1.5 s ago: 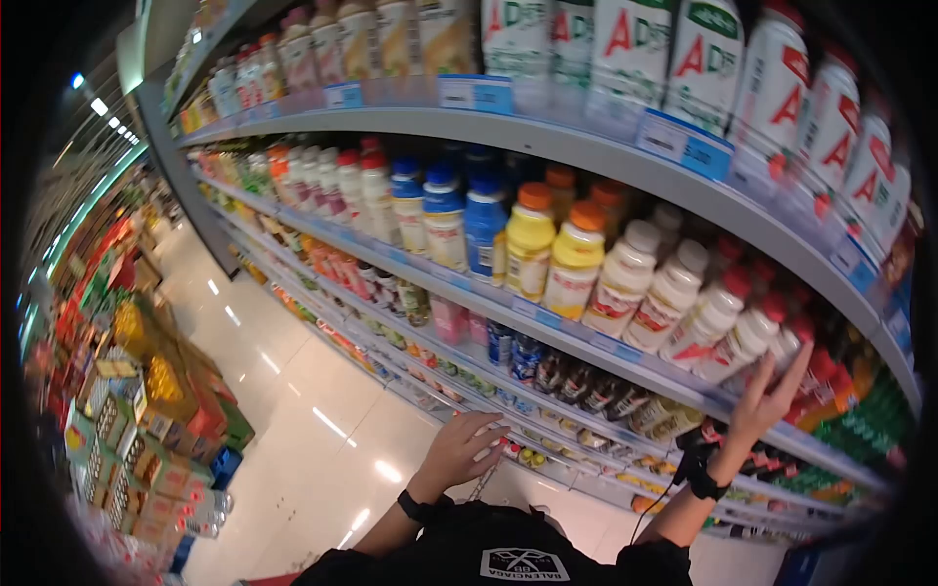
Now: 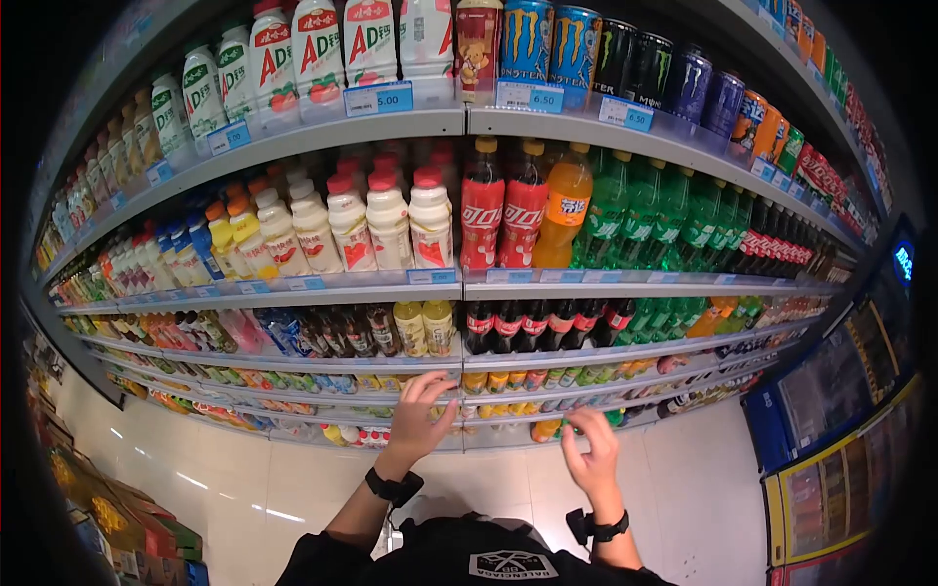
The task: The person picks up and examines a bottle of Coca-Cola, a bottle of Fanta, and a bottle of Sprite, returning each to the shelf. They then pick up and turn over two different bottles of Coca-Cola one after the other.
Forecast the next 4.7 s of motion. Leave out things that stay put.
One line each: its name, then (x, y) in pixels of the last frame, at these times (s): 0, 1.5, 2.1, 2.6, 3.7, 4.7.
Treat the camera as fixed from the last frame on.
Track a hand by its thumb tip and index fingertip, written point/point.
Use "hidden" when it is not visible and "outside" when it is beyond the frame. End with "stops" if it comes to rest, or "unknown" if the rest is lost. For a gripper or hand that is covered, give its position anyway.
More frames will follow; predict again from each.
red-label Coca-Cola bottle with yellow cap: (481, 208) (447, 294) (556, 320) (571, 327) (553, 325) (550, 362)
left hand: (454, 404)/(453, 384) (500, 295)/(448, 254) (559, 357)/(528, 313) (513, 358)/(575, 360) (536, 384)/(554, 371) (544, 415)/(536, 369)
right hand: (567, 428)/(570, 418) (567, 369)/(567, 361) (569, 312)/(549, 290) (603, 316)/(537, 292) (582, 305)/(536, 275) (519, 403)/(541, 334)

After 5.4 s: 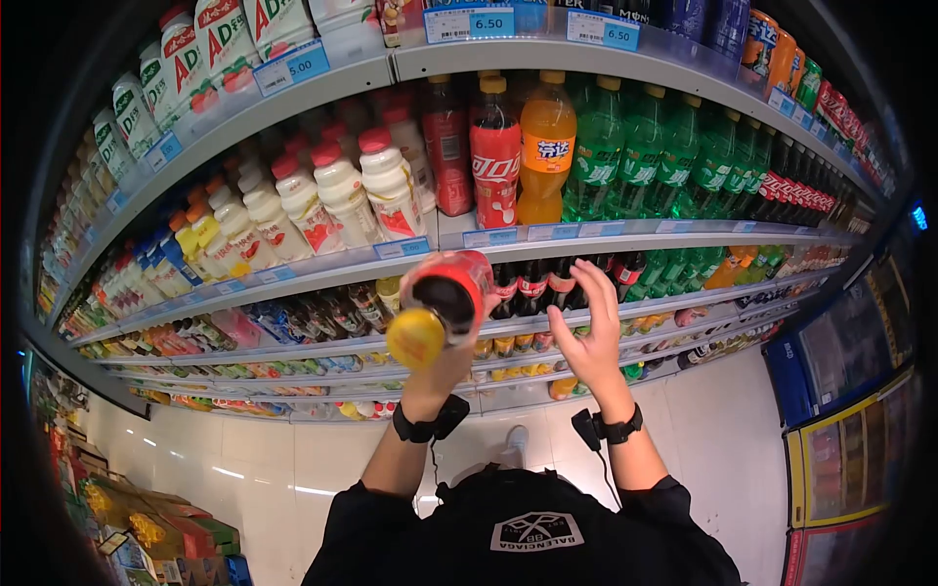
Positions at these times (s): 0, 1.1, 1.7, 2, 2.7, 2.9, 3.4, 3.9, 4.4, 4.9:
red-label Coca-Cola bottle with yellow cap: (443, 299) (443, 170) (442, 157) stops
red-label Coca-Cola bottle with yellow cap: (495, 157) (495, 157) (495, 157) (495, 157) (509, 161) (515, 175) (476, 278) (518, 251) (497, 267) (508, 266)
left hand: (489, 299)/(452, 263) (476, 202)/(404, 183) (465, 203)/(425, 174) (469, 214)/(437, 185) (531, 163)/(485, 115) (538, 179)/(501, 131) (510, 250)/(447, 199) (532, 295)/(515, 250) (533, 326)/(491, 265) (491, 307)/(479, 239)
right hand: (556, 310)/(573, 272) (548, 247)/(559, 221) (549, 248)/(562, 222) (550, 247)/(564, 220) (550, 245)/(562, 219) (550, 245)/(562, 218) (569, 297)/(510, 278) (571, 321)/(542, 282) (610, 341)/(583, 278) (539, 359)/(603, 338)

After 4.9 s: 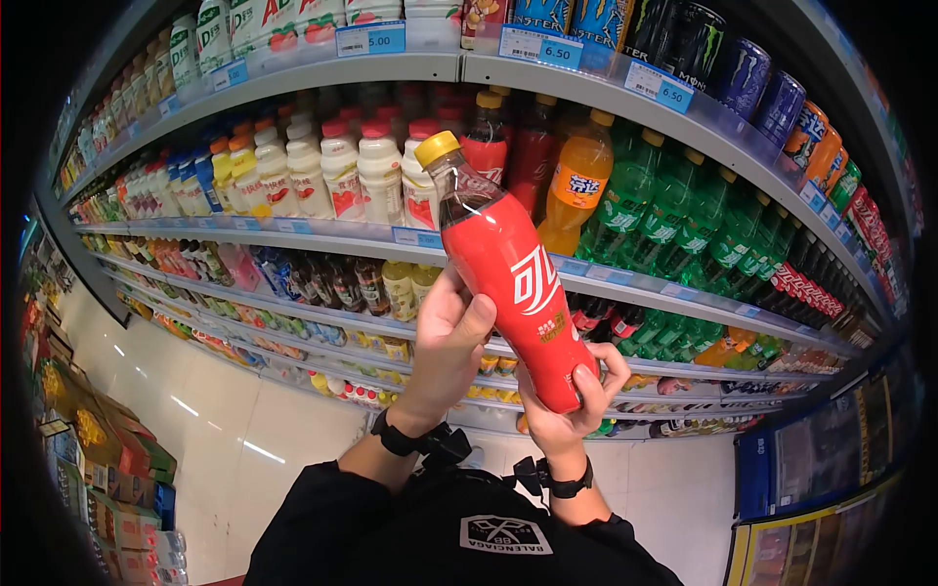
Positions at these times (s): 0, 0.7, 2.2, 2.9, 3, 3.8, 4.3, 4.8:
red-label Coca-Cola bottle with yellow cap: (511, 278) (490, 305) (538, 353) (560, 347) (572, 324) (533, 206) (535, 187) (529, 173)
left hand: (485, 302)/(492, 243) (479, 308)/(511, 268) (485, 402)/(488, 356) (524, 339)/(536, 278) (513, 291)/(510, 253) (506, 259)/(500, 256) stops
right hand: (515, 374)/(581, 366) (498, 403)/(546, 367) (563, 424)/(487, 389) (500, 340)/(560, 296) (510, 314)/(571, 272) (501, 220)/(558, 179) (502, 197)/(553, 152) (507, 194)/(520, 138)

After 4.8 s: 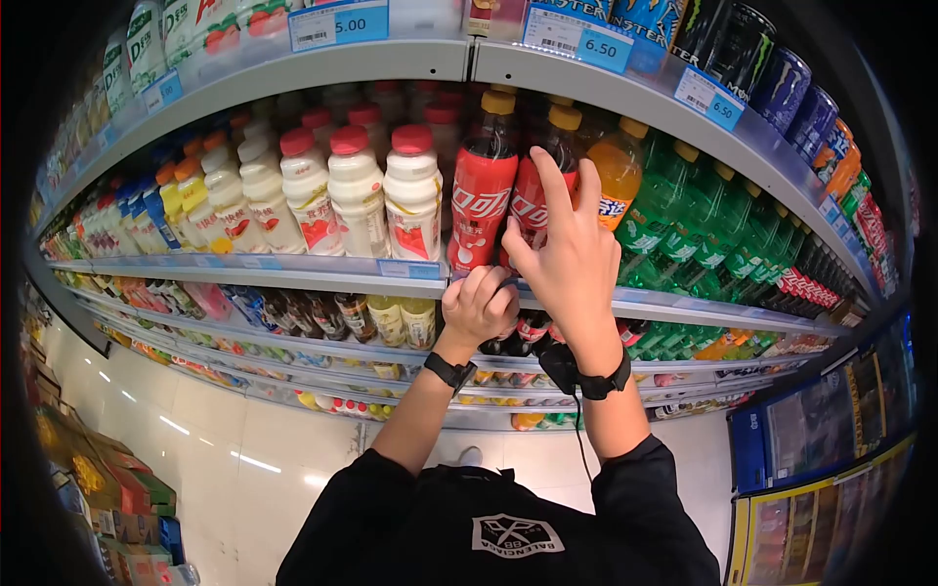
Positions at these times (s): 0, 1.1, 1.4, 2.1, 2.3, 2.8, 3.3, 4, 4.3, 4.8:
orange Fanta bottle: (614, 183) (608, 223) (649, 298) (634, 451) (628, 442) (639, 497) (630, 545) (565, 529) (525, 528) (542, 487)
left hand: (508, 283)/(509, 286) (518, 309)/(525, 283) (526, 316)/(528, 282) (541, 498)/(590, 468) (557, 520)/(565, 453) (544, 504)/(561, 505) (533, 573)/(579, 554) (510, 571)/(538, 551) (445, 546)/(537, 556) (483, 512)/(496, 489)
right hand: (523, 223)/(541, 154) (590, 202)/(626, 160) (619, 286)/(681, 289) (712, 438)/(741, 368) (702, 464)/(723, 381) (643, 542)/(664, 460) (685, 572)/(691, 472) (622, 531)/(631, 461) (597, 465)/(543, 452) (609, 456)/(596, 430)

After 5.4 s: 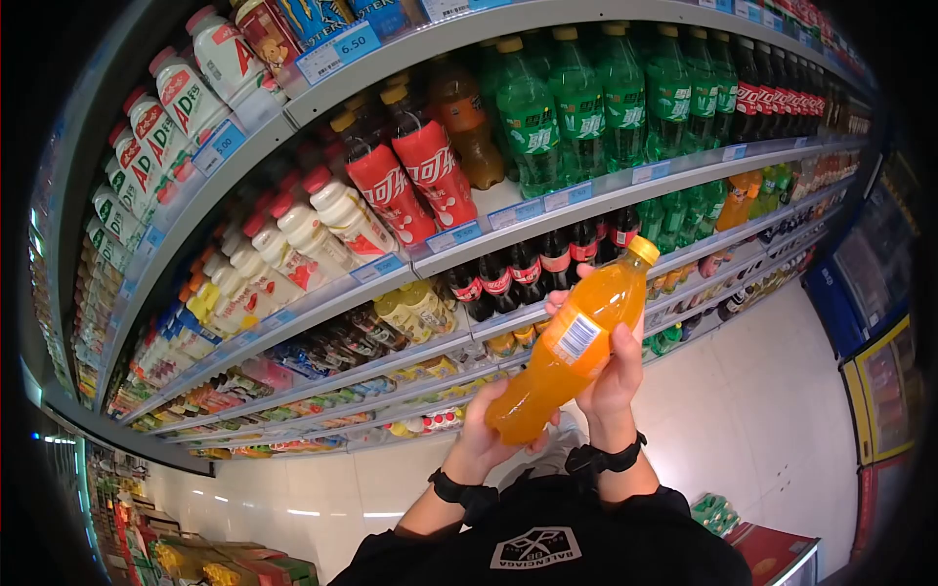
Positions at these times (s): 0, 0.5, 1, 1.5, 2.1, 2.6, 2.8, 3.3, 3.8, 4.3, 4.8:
orange Fanta bottle: (576, 341) (565, 236) (561, 151) (504, 167) (462, 136) (454, 105) (458, 114) (475, 134) stops
green Sprite bottle: (529, 120) (529, 120) (529, 120) (529, 120) (529, 120) (529, 120) (529, 120) (530, 112) (535, 129) (594, 199) (567, 307)
left hand: (501, 380)/(551, 381) (492, 279)/(509, 279) (507, 221)/(489, 207) (515, 220)/(497, 218) (526, 224)/(495, 207) (517, 228)/(500, 209) (513, 223)/(505, 210) (508, 226)/(498, 213) (512, 234)/(498, 212) (475, 280)/(489, 239) (535, 414)/(475, 384)
right hand: (627, 324)/(612, 262) (531, 237)/(558, 184) (492, 164)/(554, 85) (454, 188)/(487, 96) (452, 139)/(445, 103) (440, 136)/(442, 91) (445, 131)/(448, 93) (487, 97)/(492, 51) (495, 109)/(489, 80) (581, 179)/(620, 79) (636, 283)/(616, 203)

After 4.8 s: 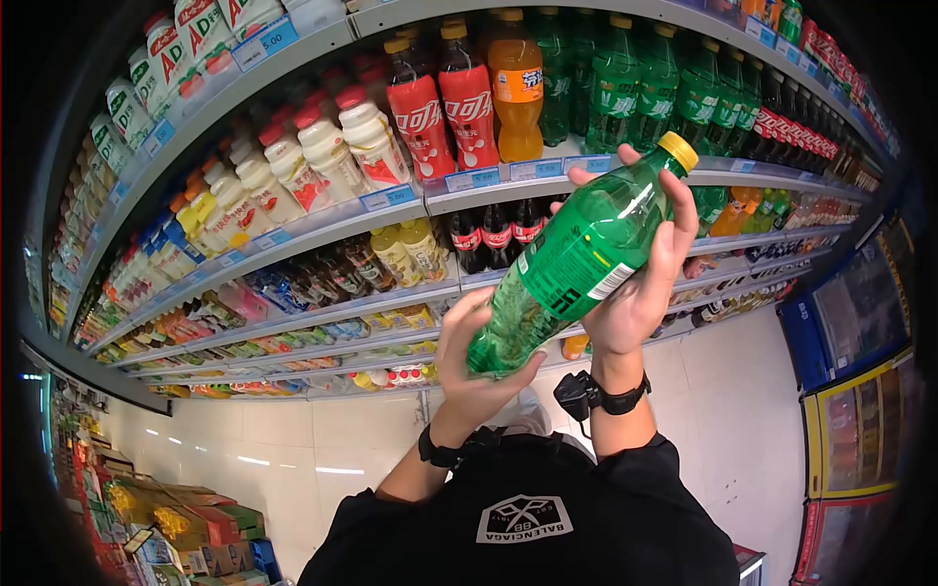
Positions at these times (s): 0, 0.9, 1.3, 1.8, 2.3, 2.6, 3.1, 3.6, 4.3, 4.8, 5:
green Sprite bottle: (577, 261) (552, 318) (550, 298) (540, 352) (542, 324) (577, 276) (619, 228) (595, 123) (584, 85) (582, 54) (581, 57)
left hand: (539, 355)/(495, 308) (429, 379)/(532, 388) (455, 353)/(494, 324) (453, 384)/(545, 418) (465, 362)/(548, 394) (529, 371)/(551, 322) (562, 240)/(554, 177) (559, 183)/(542, 158) (559, 181)/(540, 158) (558, 173)/(548, 161) (555, 181)/(544, 162)
right hand: (672, 226)/(662, 160) (629, 318)/(674, 222) (580, 311)/(549, 228) (623, 302)/(574, 233) (606, 298)/(582, 220) (590, 299)/(561, 217) (559, 240)/(621, 174) (555, 138)/(598, 85) (545, 109)/(586, 69) (562, 80)/(561, 37) (574, 94)/(570, 50)

